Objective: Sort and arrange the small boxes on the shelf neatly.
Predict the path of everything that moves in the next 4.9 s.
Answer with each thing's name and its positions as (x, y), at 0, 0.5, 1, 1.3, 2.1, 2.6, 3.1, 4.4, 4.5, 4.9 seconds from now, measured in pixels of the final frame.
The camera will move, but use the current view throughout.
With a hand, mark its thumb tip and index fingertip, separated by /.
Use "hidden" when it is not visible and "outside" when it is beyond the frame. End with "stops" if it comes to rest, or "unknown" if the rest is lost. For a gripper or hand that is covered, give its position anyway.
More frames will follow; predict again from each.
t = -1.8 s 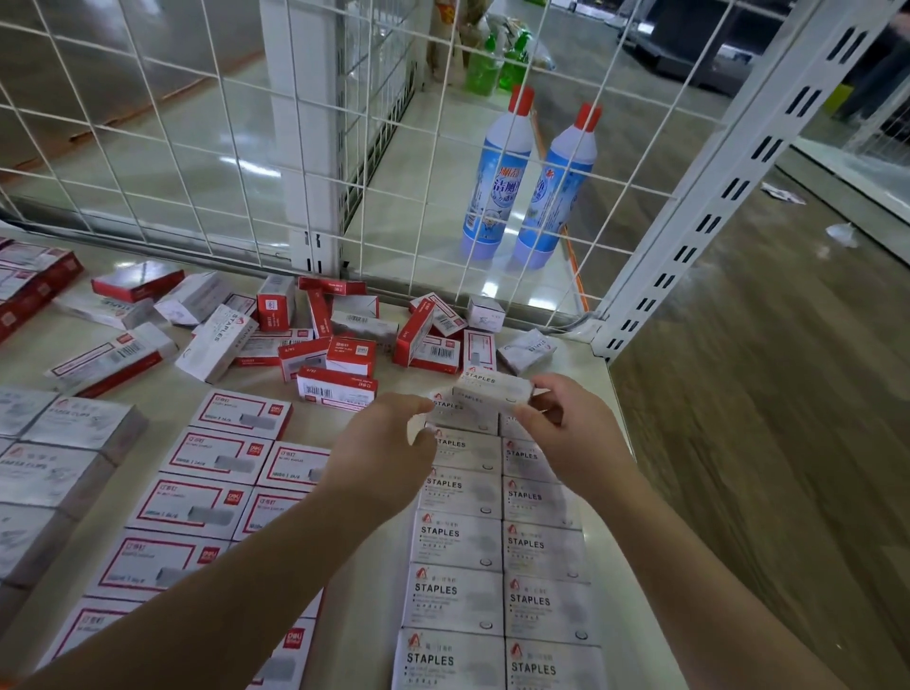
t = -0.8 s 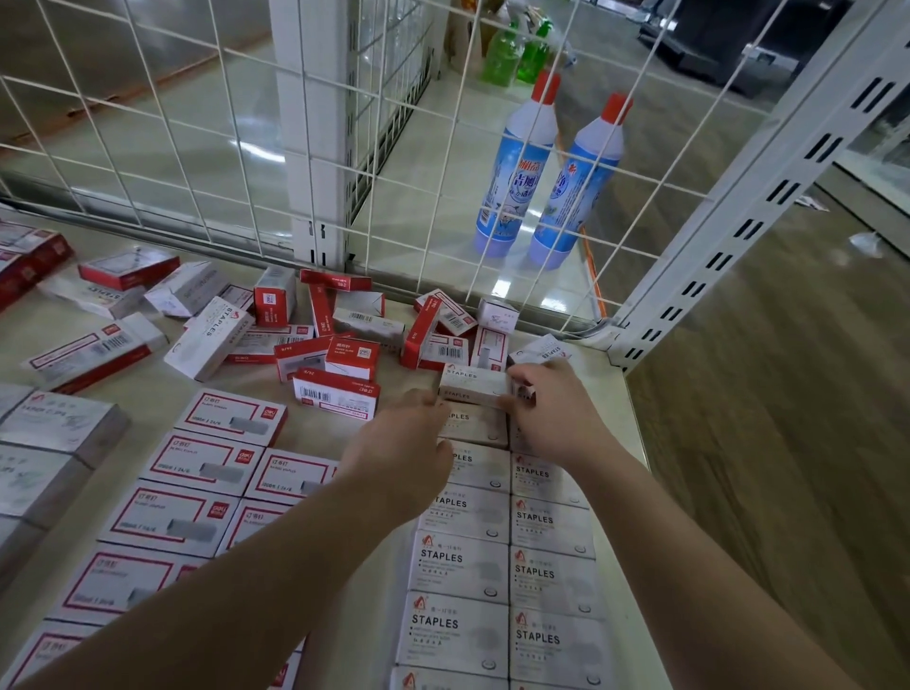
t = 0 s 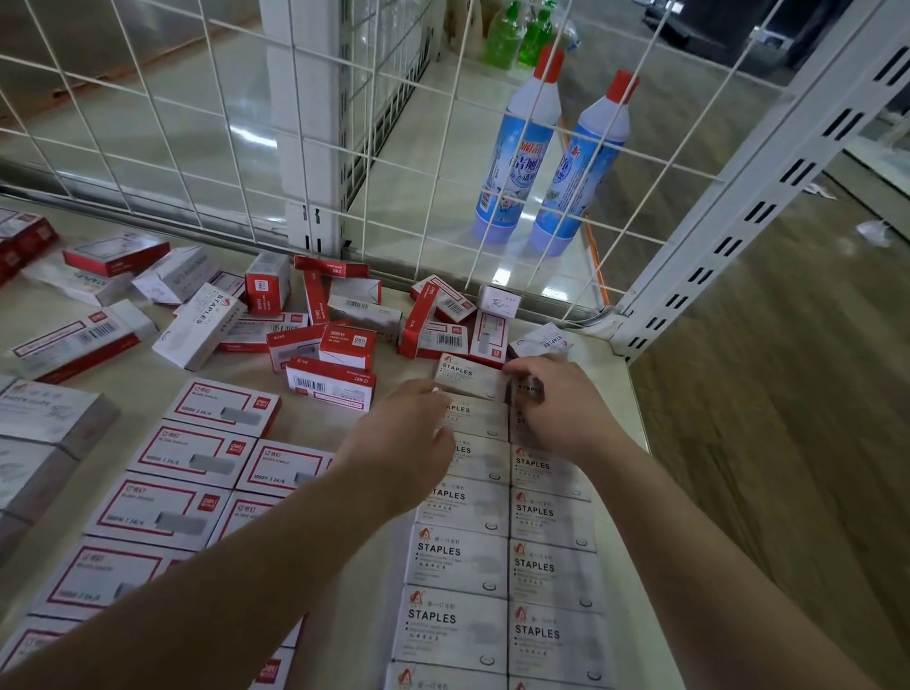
white staples box: (471, 377) (474, 379) (473, 380) (474, 380) (482, 383) (497, 387) (498, 386) (473, 379) stops
left hand: (454, 411)/(460, 387) (460, 406)/(458, 374) (462, 409)/(458, 382) (465, 411)/(460, 386) (480, 401)/(473, 363) (497, 391)/(495, 357) (499, 393)/(494, 355) (441, 416)/(455, 365) (423, 416)/(439, 363) (313, 381)/(334, 340)
right hand: (523, 390)/(498, 360) (521, 387)/(501, 355) (521, 388)/(496, 360) (522, 391)/(495, 359) (522, 386)/(521, 358) (525, 391)/(521, 365) (522, 387)/(521, 367) (496, 384)/(487, 349) (482, 380)/(474, 346) (408, 334)/(427, 336)

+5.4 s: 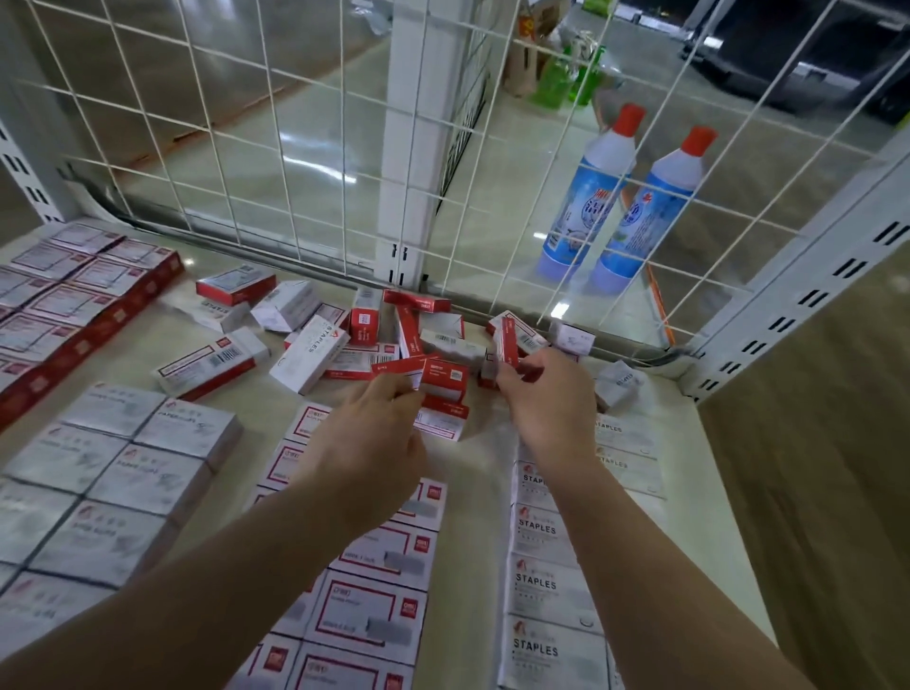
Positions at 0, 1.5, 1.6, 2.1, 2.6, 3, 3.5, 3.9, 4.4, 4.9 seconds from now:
slim red and white staples box: (505, 346) (545, 498) (542, 500) (544, 499) (540, 497) (537, 502) (524, 504) (501, 481) (445, 453) (421, 450)
left hand: (425, 410)/(435, 376) (513, 462)/(507, 487) (508, 464)/(502, 500) (512, 498)/(502, 471) (507, 515)/(510, 475) (494, 517)/(512, 475) (480, 501)/(497, 464) (415, 472)/(432, 439) (351, 477)/(370, 426) (369, 468)/(385, 418)
right hand: (501, 358)/(511, 371) (594, 519)/(582, 489) (590, 523)/(577, 490) (584, 541)/(579, 485) (580, 550)/(581, 476) (584, 535)/(575, 472) (565, 547)/(564, 480) (527, 505)/(525, 452) (472, 464)/(471, 426) (448, 462)/(437, 442)

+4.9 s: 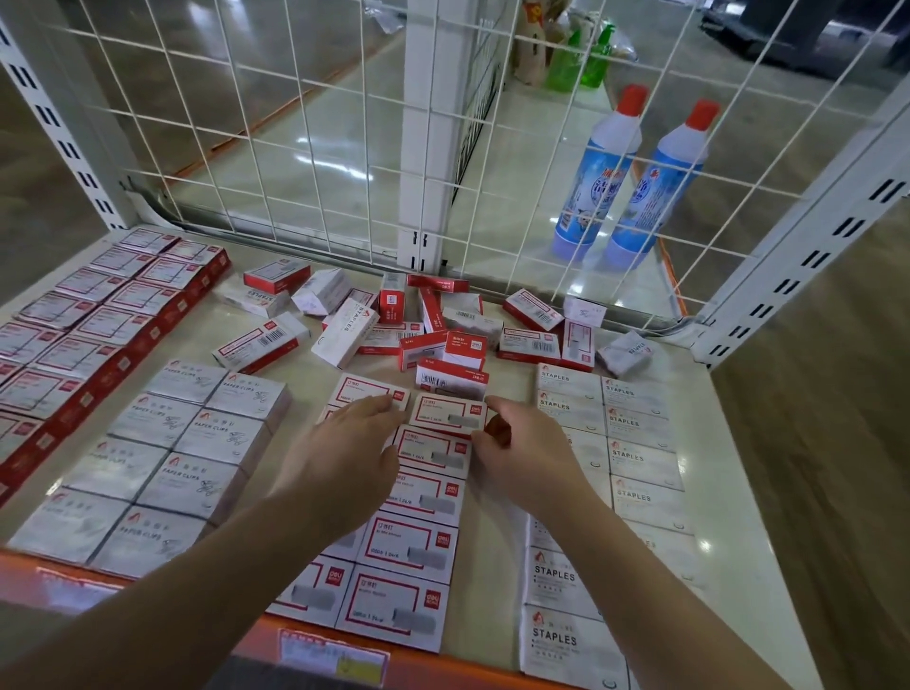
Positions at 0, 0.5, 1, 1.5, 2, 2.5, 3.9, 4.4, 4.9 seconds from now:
slim red and white staples box: (452, 380) (452, 380) (452, 380) (452, 380) (463, 377) (493, 383) (501, 438) (520, 412) (514, 437)
left hand: (403, 427)/(415, 385) (405, 419)/(418, 380) (415, 410)/(429, 391) (416, 411)/(430, 392) (419, 414)/(429, 391) (429, 406)/(435, 379) (470, 401)/(479, 388) (496, 425)/(491, 415) (484, 437)/(491, 442)
right hand: (472, 421)/(461, 406) (469, 431)/(456, 414) (472, 427)/(462, 410) (484, 381)/(483, 361) (493, 371)/(488, 366) (523, 386)/(521, 376) (528, 428)/(510, 406) (535, 420)/(528, 413) (538, 409)/(532, 376)

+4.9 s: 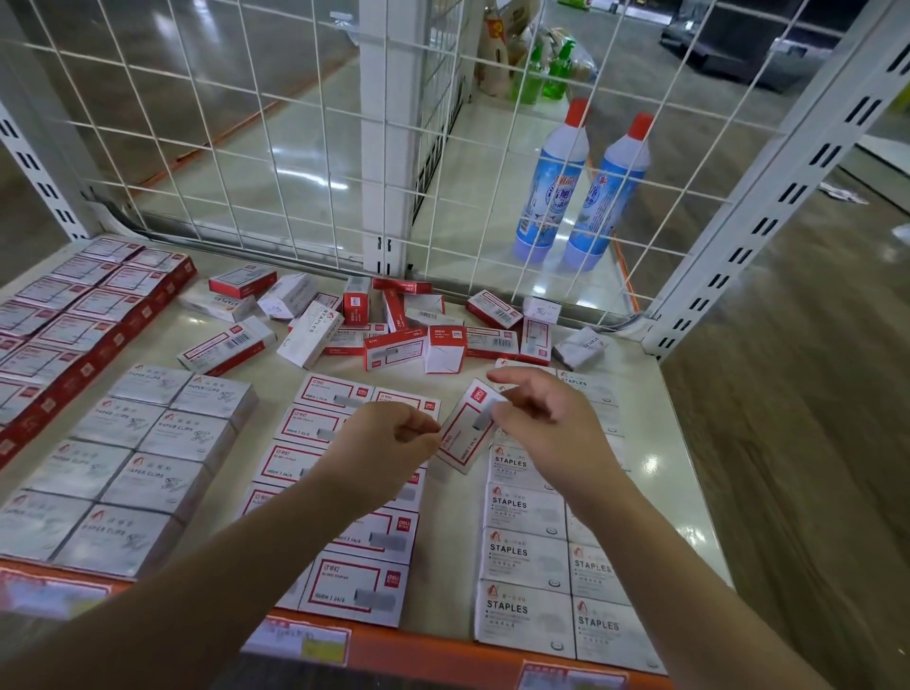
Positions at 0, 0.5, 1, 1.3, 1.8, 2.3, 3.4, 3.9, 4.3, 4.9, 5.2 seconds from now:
slim red and white staples box: (468, 424) (464, 402) (453, 410) (444, 408) (442, 403) (435, 367) (408, 375) stops
red and white paper clip box: (445, 349) (445, 349) (445, 349) (445, 349) (445, 349) (445, 349) (445, 349) (445, 349) (445, 349) (448, 348) (465, 350)
left hand: (441, 426)/(449, 431) (430, 412)/(436, 409) (415, 418)/(417, 406) (405, 414)/(411, 394) (397, 408)/(408, 385) (374, 409)/(387, 366) (391, 397)/(402, 378) (391, 396)/(402, 377) (407, 395)/(417, 364) (417, 392)/(422, 373) (412, 400)/(422, 371)
right hand: (488, 397)/(482, 366) (483, 403)/(492, 370) (482, 432)/(479, 387) (468, 434)/(470, 392) (466, 427)/(472, 385) (458, 383)/(459, 345) (442, 391)/(433, 386) (443, 390)/(434, 379) (453, 387)/(440, 374) (461, 344)/(458, 314) (481, 354)/(480, 326)

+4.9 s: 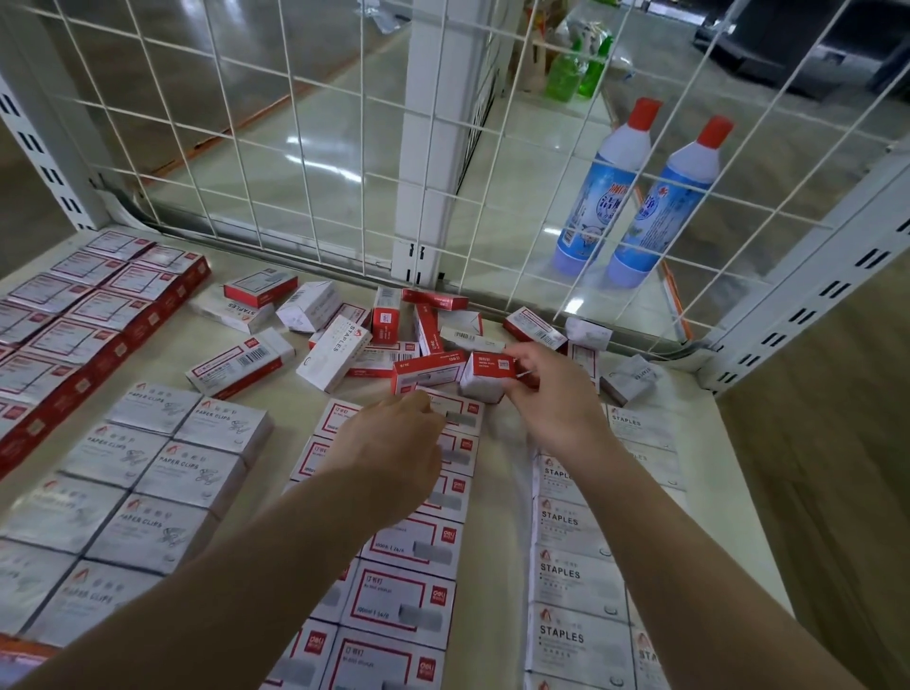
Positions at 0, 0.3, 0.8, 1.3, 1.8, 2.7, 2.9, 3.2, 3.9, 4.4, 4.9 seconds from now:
red and white paper clip box: (488, 376) (509, 382) (531, 457) (503, 487) (511, 511) (529, 473) (528, 474) (528, 475) (532, 434) (365, 414) outside
left hand: (453, 429)/(458, 404) (449, 440)/(459, 404) (496, 406)/(494, 458) (482, 444)/(475, 460) (508, 466)/(501, 429) (499, 478)/(507, 458) (494, 479)/(503, 455) (497, 483)/(505, 465) (446, 453)/(436, 419) (175, 425)/(194, 394) outside
right hand: (504, 373)/(500, 338) (529, 389)/(527, 355) (538, 466)/(529, 426) (559, 515)/(538, 461) (537, 488)/(533, 459) (539, 515)/(552, 442) (542, 514)/(557, 451) (543, 513)/(548, 445) (544, 471)/(550, 409) (361, 447)/(387, 397) outside/(34, 417)

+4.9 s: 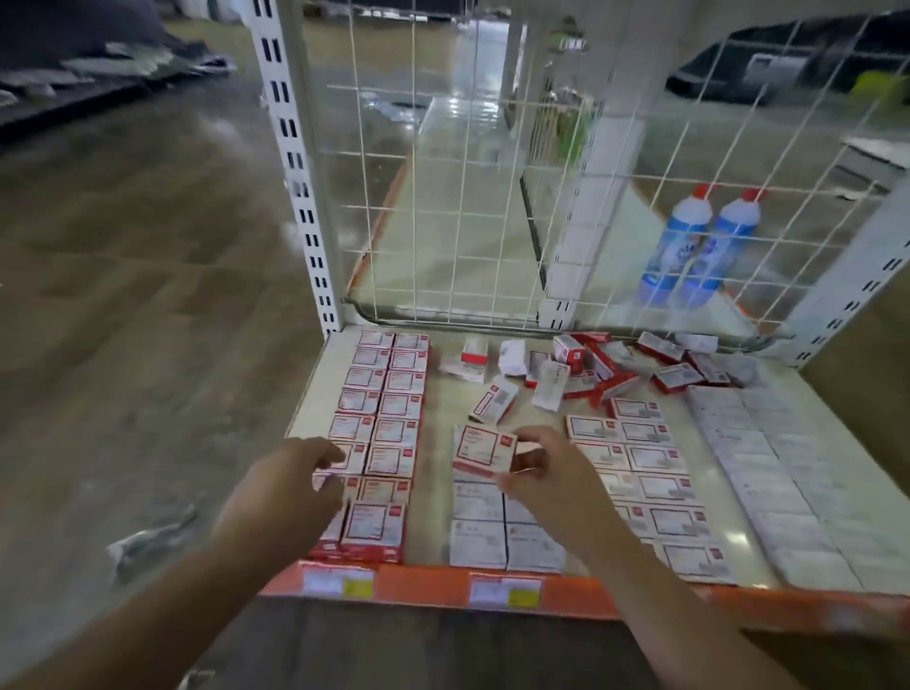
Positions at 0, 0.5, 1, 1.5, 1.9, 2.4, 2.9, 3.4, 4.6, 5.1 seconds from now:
red and white paper clip box: (483, 451) (392, 438) (349, 456) (339, 470) (333, 478) (331, 478) (329, 480) hidden (331, 483) (331, 483)
left hand: (332, 465)/(343, 440) (331, 492)/(337, 463) (335, 488)/(334, 478) (313, 494)/(321, 481) (316, 494)/(324, 477) (316, 497)/(324, 481) (311, 496)/(319, 476) (356, 486)/(368, 455) (552, 442)/(540, 423) (534, 417)/(522, 422)
right hand: (493, 473)/(500, 439) (395, 453)/(402, 420) (347, 467)/(356, 441) (347, 462)/(342, 442) (341, 471)/(338, 445) (340, 469)/(338, 447) (345, 465)/(340, 443) (417, 464)/(406, 451) (617, 390)/(611, 399) (575, 346)/(582, 362)

